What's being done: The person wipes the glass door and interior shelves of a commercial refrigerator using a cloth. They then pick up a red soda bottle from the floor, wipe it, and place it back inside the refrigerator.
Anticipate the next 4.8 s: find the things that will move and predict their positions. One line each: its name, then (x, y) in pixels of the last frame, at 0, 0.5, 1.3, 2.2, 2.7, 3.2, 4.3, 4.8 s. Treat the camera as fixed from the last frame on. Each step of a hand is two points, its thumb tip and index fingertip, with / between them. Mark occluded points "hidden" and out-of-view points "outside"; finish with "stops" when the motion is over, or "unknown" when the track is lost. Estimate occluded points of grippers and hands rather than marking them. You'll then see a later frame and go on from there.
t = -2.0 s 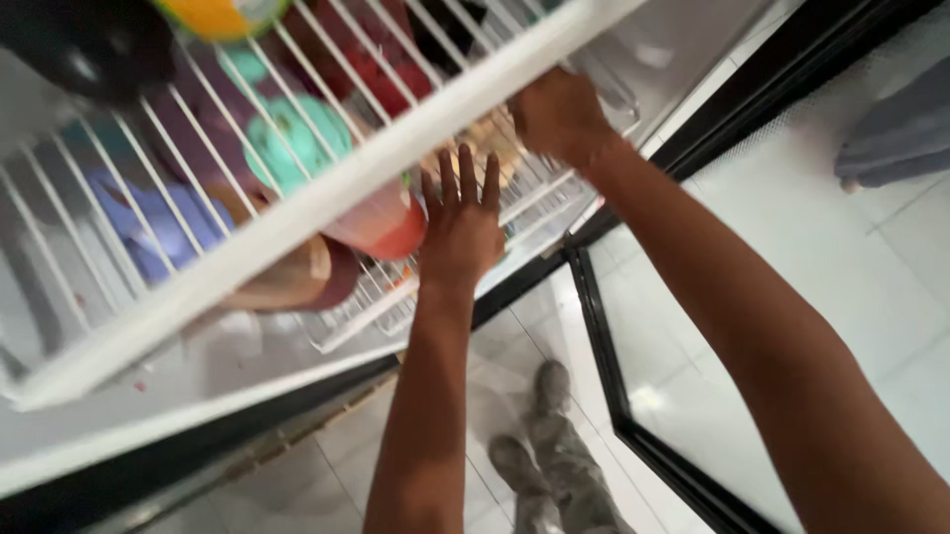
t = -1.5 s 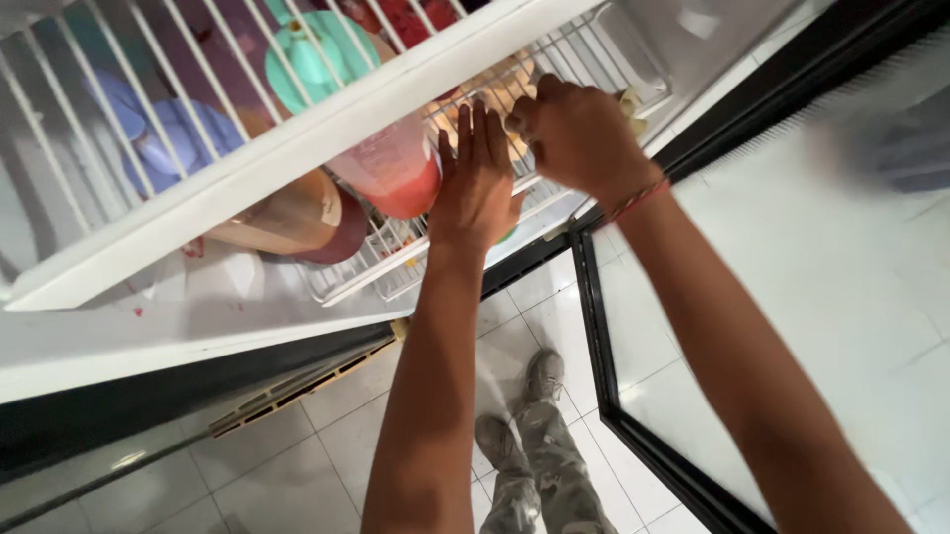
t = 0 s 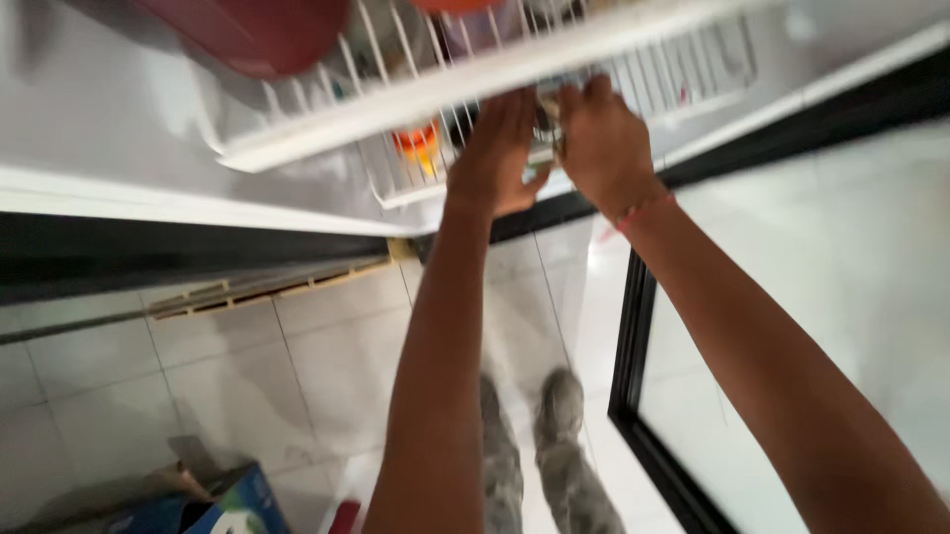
khaki cleaning cloth: (552, 113) (573, 79) (732, 319) (735, 427) outside outside (447, 479) (171, 429)
left hand: (542, 169)/(524, 94) (540, 149)/(524, 75) (540, 180)/(523, 115) (526, 362)/(507, 322) (551, 407)/(530, 369) outside/(641, 481) unknown
right hand: (573, 127)/(571, 105) (574, 97)/(572, 87) (729, 338)/(711, 304) (740, 407)/(737, 389) (784, 431)/(769, 404) (846, 508)/(818, 462) (437, 460)/(425, 407) (37, 405)/(68, 344)

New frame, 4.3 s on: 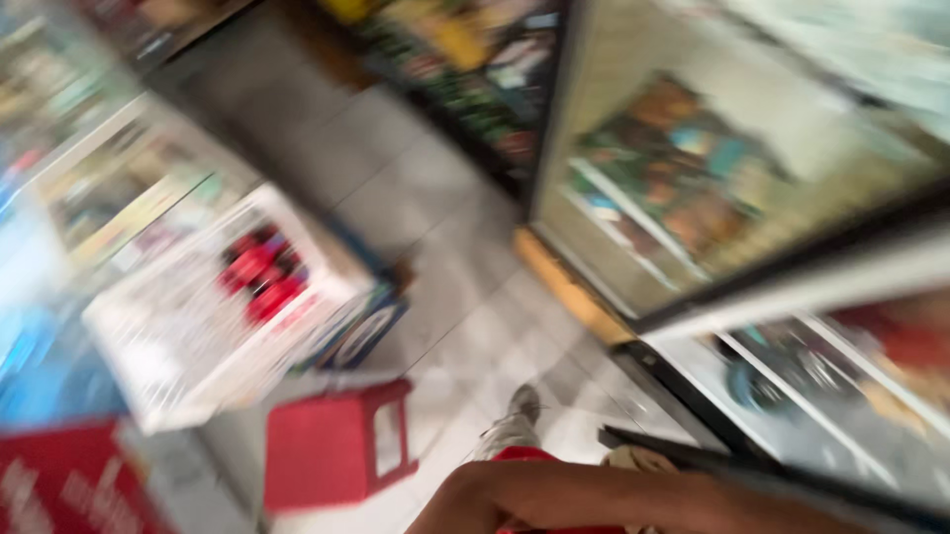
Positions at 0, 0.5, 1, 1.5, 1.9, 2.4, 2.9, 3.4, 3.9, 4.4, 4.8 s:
khaki cleaning cloth: (638, 463) (646, 339) (545, 327) (562, 261) (645, 305) (710, 377) (792, 415) (845, 255) (849, 285) (855, 398) (896, 443)
red soda bottle with blue cap: (252, 264) (252, 264) (329, 209) (489, 198) (676, 172) (857, 236) (938, 300) (897, 181) (816, 244) outside outside
left hand: outside/(941, 532) (394, 266)/(390, 241) (335, 242)/(319, 214) (497, 269)/(512, 254) (633, 265)/(651, 270) (727, 296)/(747, 310) (782, 340)/(808, 344) (730, 222)/(764, 259) (741, 341)/(752, 317) (804, 373)/(831, 361) (860, 386)/(890, 364)
right hand: (669, 457)/(660, 437) (660, 301)/(651, 283) (580, 301)/(556, 290) (576, 256)/(596, 232) (614, 303)/(640, 299) (703, 372)/(742, 374) (778, 405)/(813, 418) (826, 250)/(859, 259) (836, 285)/(869, 291) (856, 402)/(859, 395) (858, 439)/(917, 458)

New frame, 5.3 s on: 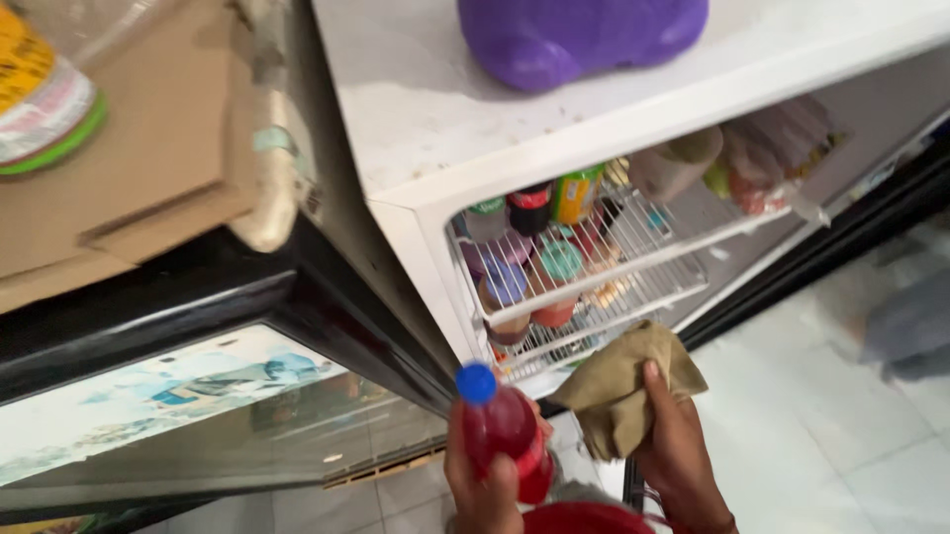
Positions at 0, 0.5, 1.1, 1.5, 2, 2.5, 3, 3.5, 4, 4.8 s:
khaki cleaning cloth: (626, 386) (612, 391) (567, 434) (638, 415) (647, 446) (658, 481) (656, 461) (835, 449) (653, 530) (631, 487)
red soda bottle with blue cap: (505, 438) (565, 387) (519, 397) (607, 417) (677, 471) (671, 488) (650, 486) (620, 440) (624, 503) (611, 472)
left hand: (511, 455)/(494, 387) (587, 397)/(552, 343) (517, 405)/(502, 360) (647, 461)/(610, 376) (688, 531)/(716, 462) (703, 466)/(668, 481) (657, 426)/(643, 475) (632, 403)/(631, 437) (701, 502)/(701, 495) (604, 419)/(587, 461)
right hand: (651, 371)/(630, 357) (691, 468)/(619, 366) (574, 449)/(561, 383) (622, 400)/(593, 382) (645, 444)/(609, 411) (613, 483)/(573, 437) (626, 472)/(585, 414) (772, 531)/(760, 402) (621, 501)/(596, 453) (621, 456)/(588, 425)

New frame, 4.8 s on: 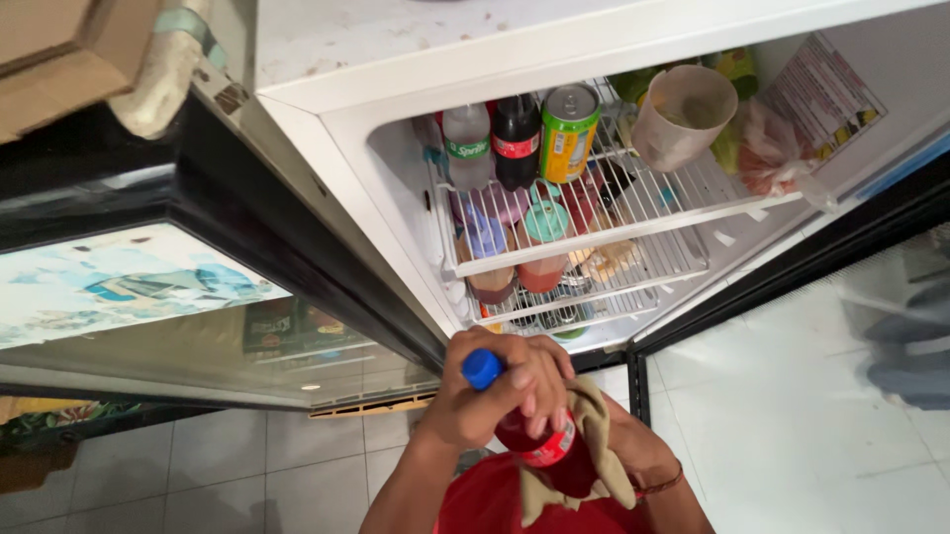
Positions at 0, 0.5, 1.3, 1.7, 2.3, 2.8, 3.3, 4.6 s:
khaki cleaning cloth: (586, 452) (616, 435) (728, 338) (686, 380) (706, 337) (744, 330) (665, 360) (595, 349)
red soda bottle with blue cap: (531, 423) (542, 395) (579, 362) (627, 387) (639, 373) (641, 407) (606, 335) (616, 413)
left hand: (532, 370)/(513, 410) (501, 358)/(537, 348) (604, 426)/(605, 356) (621, 446)/(638, 429) (659, 419)/(624, 340) (650, 482)/(646, 402) (611, 363)/(594, 334) (627, 447)/(612, 366)
right hand: (581, 421)/(558, 388) (607, 458)/(581, 377) (792, 340)/(727, 299) (653, 384)/(623, 328) (684, 335)/(671, 313) (818, 333)/(730, 297) (641, 368)/(656, 305) (574, 445)/(591, 368)

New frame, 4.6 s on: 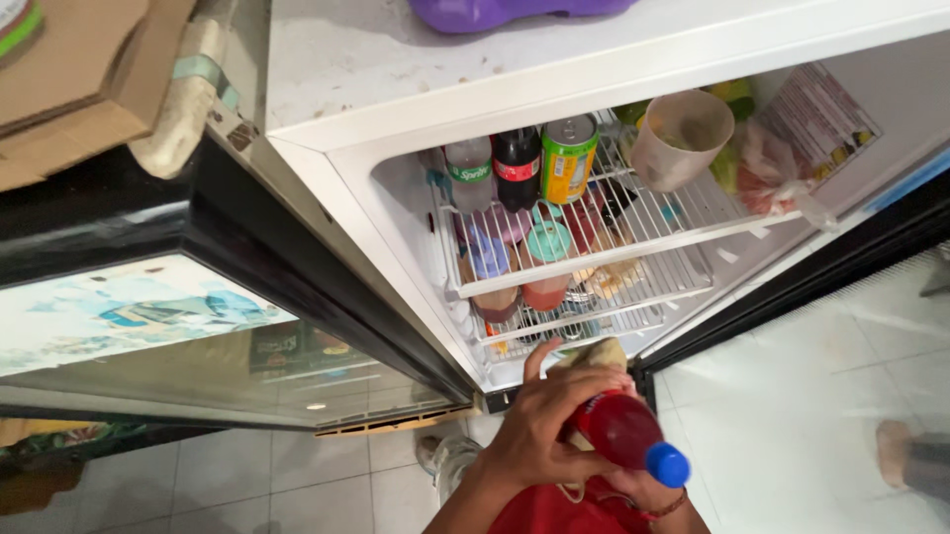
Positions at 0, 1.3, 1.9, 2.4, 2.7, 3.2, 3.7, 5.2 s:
khaki cleaning cloth: (597, 363) (487, 490) (516, 531) outside outside outside outside outside
red soda bottle with blue cap: (616, 430) (415, 417) (393, 516) (453, 502) outside outside outside (802, 523)
left hand: (627, 465)/(612, 383) (479, 376)/(491, 393) (421, 509)/(444, 503) (477, 488)/(489, 477) outside outside outside (690, 491)/(686, 495)
right hand: (575, 461)/(592, 383) (505, 494)/(521, 465) (489, 500)/(519, 465) outside/(591, 520) outside outside outside outside

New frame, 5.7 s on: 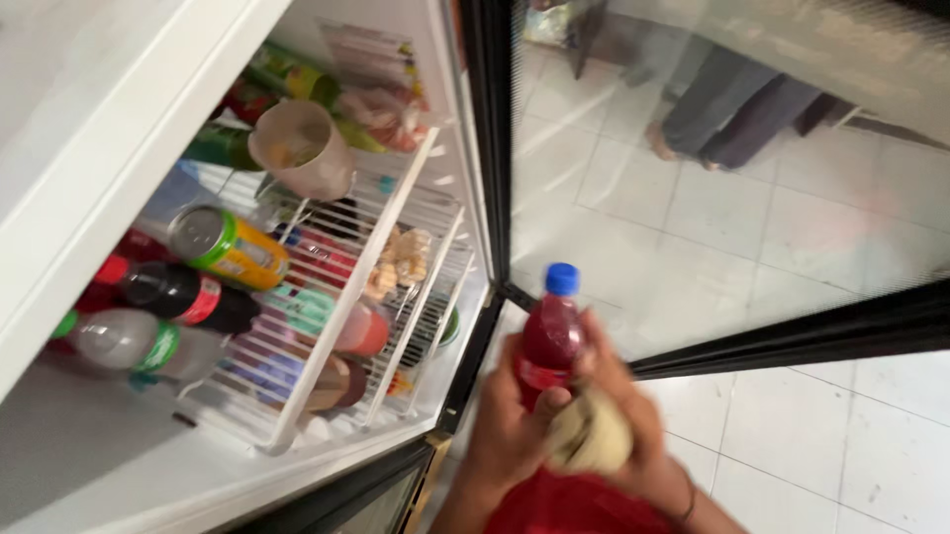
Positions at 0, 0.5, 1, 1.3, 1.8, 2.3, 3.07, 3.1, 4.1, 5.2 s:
khaki cleaning cloth: (589, 430) (533, 348) (540, 303) (561, 291) (535, 308) (513, 352) (355, 313) (356, 311) (391, 298) outside
red soda bottle with blue cap: (548, 353) (314, 371) (160, 363) (167, 342) (104, 408) (42, 485) (42, 485) (42, 485) (42, 485) hidden
left hand: (568, 390)/(554, 345) (414, 347)/(376, 325) (240, 326)/(176, 354) (242, 322)/(167, 360) (219, 352)/(126, 392) (269, 370)/(168, 431) (258, 337)/(174, 380) (257, 334)/(178, 376) (235, 378)/(139, 436) outside
right hand: (565, 436)/(577, 351) (533, 344)/(508, 313) (532, 298)/(513, 278) (552, 282)/(535, 265) (522, 304)/(506, 289) (502, 349)/(491, 329) (332, 318)/(313, 288) (334, 314)/(314, 286) (371, 300)/(357, 283) outside

